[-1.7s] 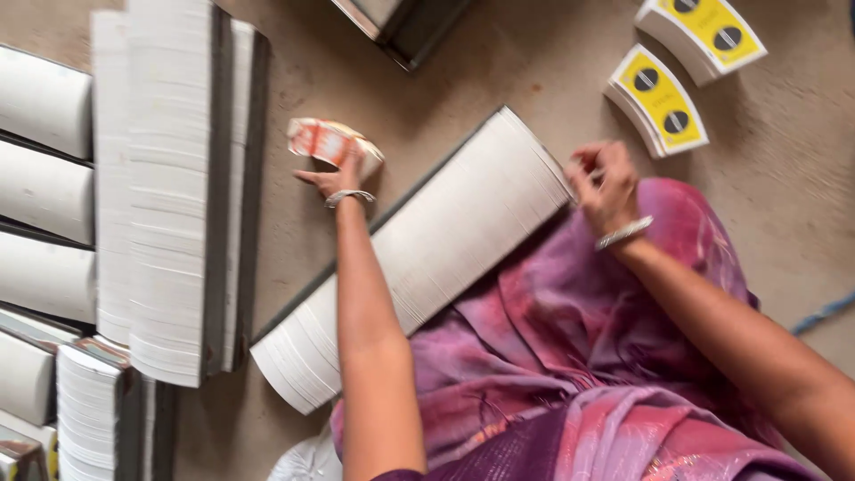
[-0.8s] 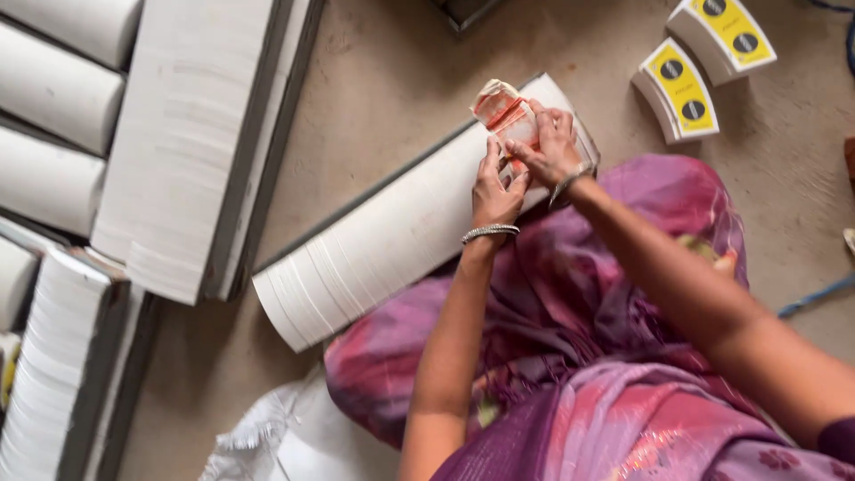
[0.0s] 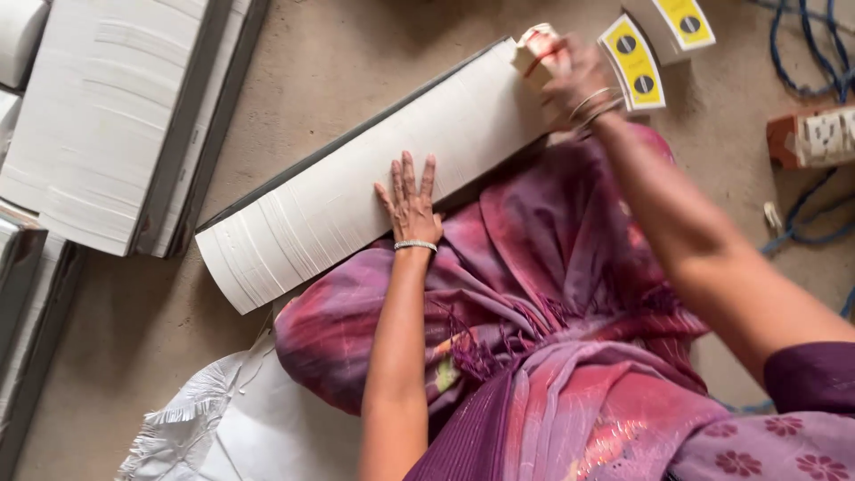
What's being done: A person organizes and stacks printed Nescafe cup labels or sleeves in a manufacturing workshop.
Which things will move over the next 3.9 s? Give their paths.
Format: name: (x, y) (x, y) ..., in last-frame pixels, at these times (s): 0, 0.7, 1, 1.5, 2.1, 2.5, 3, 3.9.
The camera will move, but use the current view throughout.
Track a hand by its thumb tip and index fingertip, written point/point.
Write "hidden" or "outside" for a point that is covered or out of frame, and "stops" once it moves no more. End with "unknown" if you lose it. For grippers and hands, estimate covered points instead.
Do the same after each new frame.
rubber-banded bundle of orange and white sleeves: (545, 64) outside (492, 37) (411, 140) (296, 243) (250, 267) (205, 286) (18, 267)
long metal tray packed with cup sleeves: (381, 174) (377, 171) (367, 169) (369, 140) (375, 136) (378, 138) (355, 144) (358, 147)
left hand: (439, 214)/(427, 154) (441, 218)/(434, 164) (320, 208)/(282, 206) (230, 272)/(227, 292) (223, 280)/(227, 290) (219, 295)/(224, 285) (219, 337)/(229, 323) (205, 291)/(220, 290)
right hand: (553, 83)/(563, 44) (505, 53)/(500, 12) (508, 73)/(495, 25) (441, 137)/(417, 113) (341, 233)/(313, 231) (309, 239)/(271, 240) (276, 246)/(216, 254) (149, 258)/(101, 236)

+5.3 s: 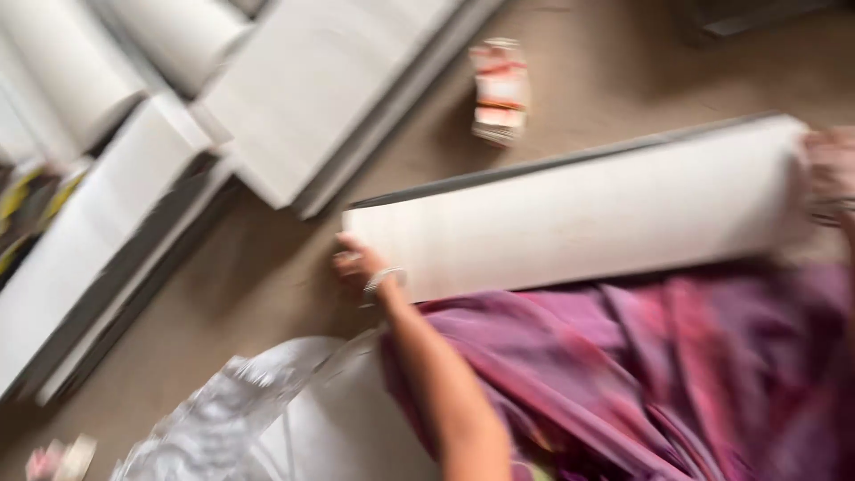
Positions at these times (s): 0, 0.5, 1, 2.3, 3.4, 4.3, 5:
long metal tray packed with cup sleeves: (577, 214) (520, 211) (543, 204) (527, 225) (552, 215) stops
left hand: (298, 247)/(304, 267) (278, 284)/(295, 303) (290, 292)/(293, 278) (295, 285)/(301, 326) (610, 146)/(600, 154) (619, 150)/(616, 151) (680, 132)/(664, 133)
right hand: (419, 234)/(440, 234) (780, 109)/(746, 152) (834, 126)/(780, 154) (750, 138)/(721, 176) (659, 239)/(681, 242) (664, 245)/(676, 247) (660, 243)/(671, 235)

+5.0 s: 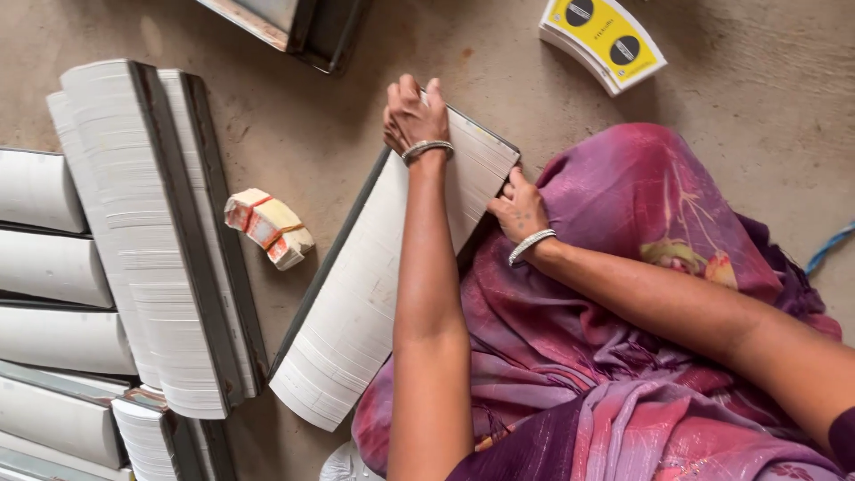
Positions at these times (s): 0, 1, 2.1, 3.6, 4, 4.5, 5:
long metal tray packed with cup sleeves: (387, 265) (375, 266) (363, 260) (356, 275) stops
thin batch of yellow Nescafe sleeves: (604, 29) (604, 29) (578, 76) (443, 54) (433, 45) (473, 115) (470, 123)
left hand: (432, 85)/(421, 97) (474, 179)/(466, 158) (478, 177)/(462, 177) (482, 184)/(469, 179) (485, 186)/(473, 180) (486, 192)/(477, 176) (486, 204)/(468, 189)
right hand: (494, 202)/(503, 181) (518, 165)/(528, 138) (569, 105)/(600, 57) (439, 63)/(436, 53) (426, 54)/(417, 48) (470, 115)/(473, 98) (451, 127)/(461, 103)

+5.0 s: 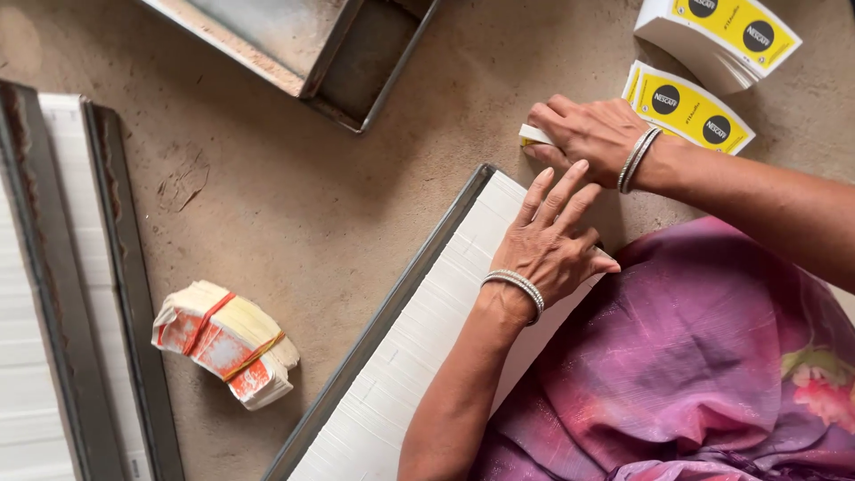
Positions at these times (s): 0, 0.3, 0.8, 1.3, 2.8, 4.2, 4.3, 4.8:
thin batch of yellow Nescafe sleeves: (574, 148) (563, 149) (697, 116) (696, 104) (588, 127) (588, 190) (588, 191) (581, 200)
left hand: (620, 265)/(580, 240) (612, 256)/(573, 247) (606, 246)/(573, 246) (607, 242)/(575, 242) (611, 240)/(589, 234) (606, 248)/(602, 244) (607, 249)/(600, 248) (618, 265)/(612, 263)
right hand: (532, 150)/(542, 120) (521, 154)/(532, 129) (659, 94)/(669, 80) (677, 137)/(711, 83) (588, 121)/(578, 115) (531, 158)/(535, 160) (527, 164)/(533, 162) (501, 168)/(511, 161)

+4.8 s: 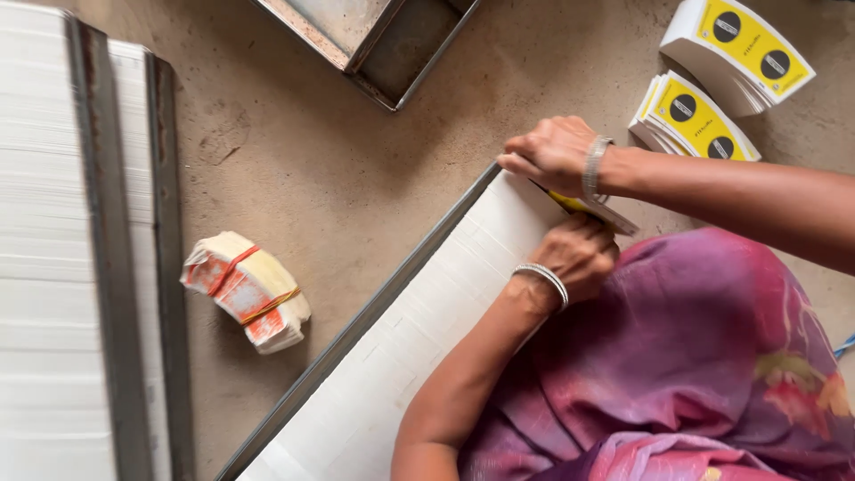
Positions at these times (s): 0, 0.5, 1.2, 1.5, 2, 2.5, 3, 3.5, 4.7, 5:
rubber-banded bundle of orange and white sleeves: (247, 289) (247, 289) (247, 289) (247, 289) (276, 226) (521, 275) (606, 188) (536, 118) (460, 250) (389, 309)
long metal tray packed with cup sleeves: (401, 347) (410, 304) (418, 300) (413, 288) (403, 263) (403, 263) (375, 266) (375, 269) (380, 227) (381, 196)
thin batch of yellow Nescafe sleeves: (572, 198) (564, 157) (578, 166) (578, 165) hidden hidden hidden hidden hidden hidden
left hand: (600, 259)/(595, 256) (601, 243)/(620, 216) (575, 191)/(599, 150) (579, 192)/(595, 148) (340, 192)/(256, 214) (489, 260)/(471, 224) (456, 313)/(425, 267) (438, 314)/(426, 268) (266, 391)/(248, 421) (274, 398)/(270, 411)
right hand: (503, 162)/(513, 157) (595, 185)/(597, 183) (598, 212)/(611, 204) (597, 211)/(613, 203) (611, 241)/(624, 227) (541, 230)/(510, 198) (565, 129)/(577, 91) (526, 98)/(567, 34) (473, 230)/(465, 198) (407, 286)/(386, 264)

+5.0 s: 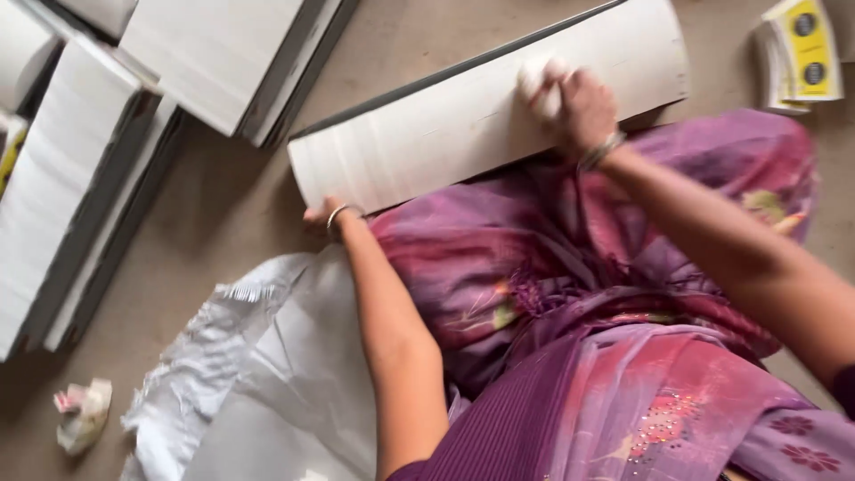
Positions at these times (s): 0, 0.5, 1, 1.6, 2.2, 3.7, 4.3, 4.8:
rubber-banded bundle of orange and white sleeves: (544, 87) (368, 103) (221, 171) (235, 143) (347, 128) outside stops
long metal tray packed with cup sleeves: (488, 110) (507, 97) (513, 88) (501, 108) (518, 120) (478, 171) (477, 169) (497, 171)
left hand: (326, 195)/(312, 208) (334, 207)/(313, 214) (330, 214)/(321, 215) (339, 211)/(322, 229) (358, 214)/(325, 238) (657, 39)/(651, 40) (641, 38)/(637, 34) (713, 139)/(765, 87)
right hand: (540, 108)/(545, 71) (401, 136)/(387, 93) (290, 191)/(254, 171) (286, 167)/(246, 132) (369, 145)/(348, 109) (667, 161)/(671, 148) (644, 93)/(671, 67) (646, 188)/(653, 188)

